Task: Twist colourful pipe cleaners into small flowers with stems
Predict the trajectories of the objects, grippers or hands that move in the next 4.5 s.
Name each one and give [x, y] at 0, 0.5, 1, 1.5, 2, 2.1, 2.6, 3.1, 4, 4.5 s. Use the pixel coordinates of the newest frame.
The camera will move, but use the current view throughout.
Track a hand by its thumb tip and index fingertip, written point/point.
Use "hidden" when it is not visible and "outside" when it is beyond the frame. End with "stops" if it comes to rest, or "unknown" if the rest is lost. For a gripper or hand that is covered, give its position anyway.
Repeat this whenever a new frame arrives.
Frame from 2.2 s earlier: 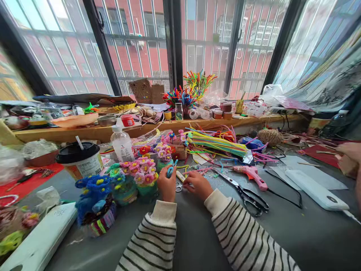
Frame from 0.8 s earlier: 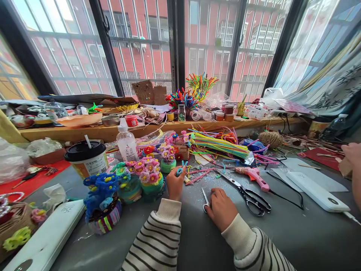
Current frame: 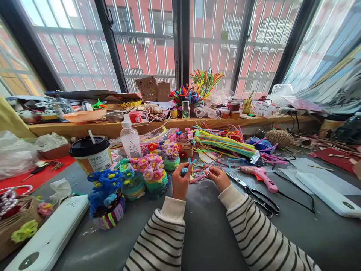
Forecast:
small silver scissors: [208, 171] [208, 168] [203, 174] stops
right hand: [205, 172]/[204, 174] [205, 173]/[205, 174] [202, 181]/[199, 186] [200, 184]/[202, 188] [199, 185]/[205, 189] [199, 184]/[206, 188] [200, 185]/[207, 188] [200, 185]/[207, 188] [200, 183]/[206, 188] [202, 181]/[206, 190]

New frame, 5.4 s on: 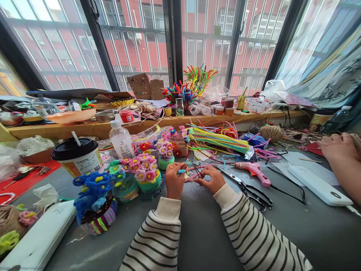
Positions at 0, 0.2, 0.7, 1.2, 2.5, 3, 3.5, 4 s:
light blue pipe cleaner piece: [182, 171] [182, 171] [185, 173] [186, 174] [188, 176] stops

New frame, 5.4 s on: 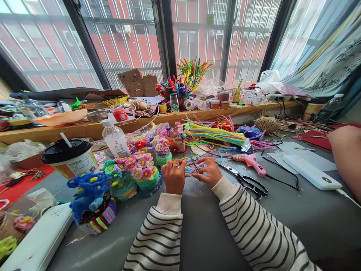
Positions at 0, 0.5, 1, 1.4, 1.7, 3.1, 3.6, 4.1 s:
light blue pipe cleaner piece: [188, 170] [180, 167] stops

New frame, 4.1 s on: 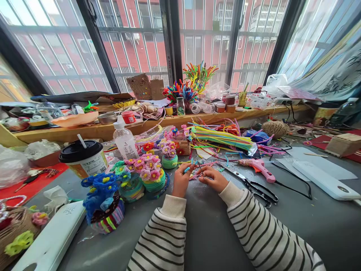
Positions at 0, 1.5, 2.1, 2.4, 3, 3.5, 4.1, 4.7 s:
right hand: [199, 179]/[202, 184] [202, 177]/[206, 188] [201, 176]/[205, 187] [202, 176]/[205, 187] [200, 178]/[203, 187] [208, 177]/[203, 188] [201, 178]/[205, 187] [202, 178]/[208, 179]

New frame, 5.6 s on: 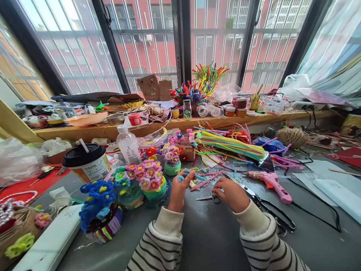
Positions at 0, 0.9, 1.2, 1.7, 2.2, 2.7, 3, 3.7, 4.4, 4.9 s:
light blue pipe cleaner piece: [183, 177] [203, 173] [200, 172] [198, 178] [200, 180] [202, 178] [202, 180] [189, 170] stops
left hand: [194, 173]/[193, 175] [203, 180]/[203, 184] [197, 175]/[196, 175] [198, 178]/[200, 182] [202, 183]/[205, 182] [204, 184]/[203, 180] [205, 184]/[205, 183] [191, 175]/[188, 172] [196, 177]/[186, 170] [193, 176]/[185, 171]
right hand: [212, 189]/[212, 192] [208, 164]/[206, 166] [209, 164]/[207, 166] [203, 174]/[201, 174] [203, 176]/[198, 174] [203, 175]/[200, 174] [203, 176]/[200, 174] [207, 172]/[200, 173] [203, 175]/[197, 176] [203, 175]/[196, 176]

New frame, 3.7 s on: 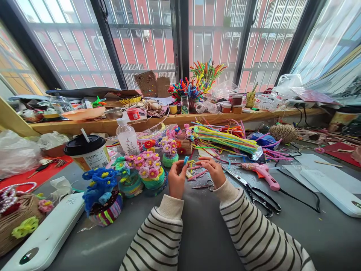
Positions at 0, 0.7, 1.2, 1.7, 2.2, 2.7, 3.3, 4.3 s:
light blue pipe cleaner piece: [186, 160] [187, 162] [185, 162] [185, 162] [184, 163] [176, 159] [186, 158] [187, 161]
left hand: [188, 165]/[185, 163] [192, 167]/[183, 161] [190, 166]/[182, 162] [190, 166]/[183, 161] [188, 164]/[184, 161] [185, 164]/[173, 155] [196, 170]/[195, 164] [193, 169]/[195, 167]
right hand: [202, 162]/[197, 163] [199, 165]/[194, 166] [199, 165]/[193, 166] [212, 155]/[212, 157] [228, 154]/[230, 154] [211, 159]/[210, 160] [202, 167]/[197, 171] [198, 169]/[196, 168]

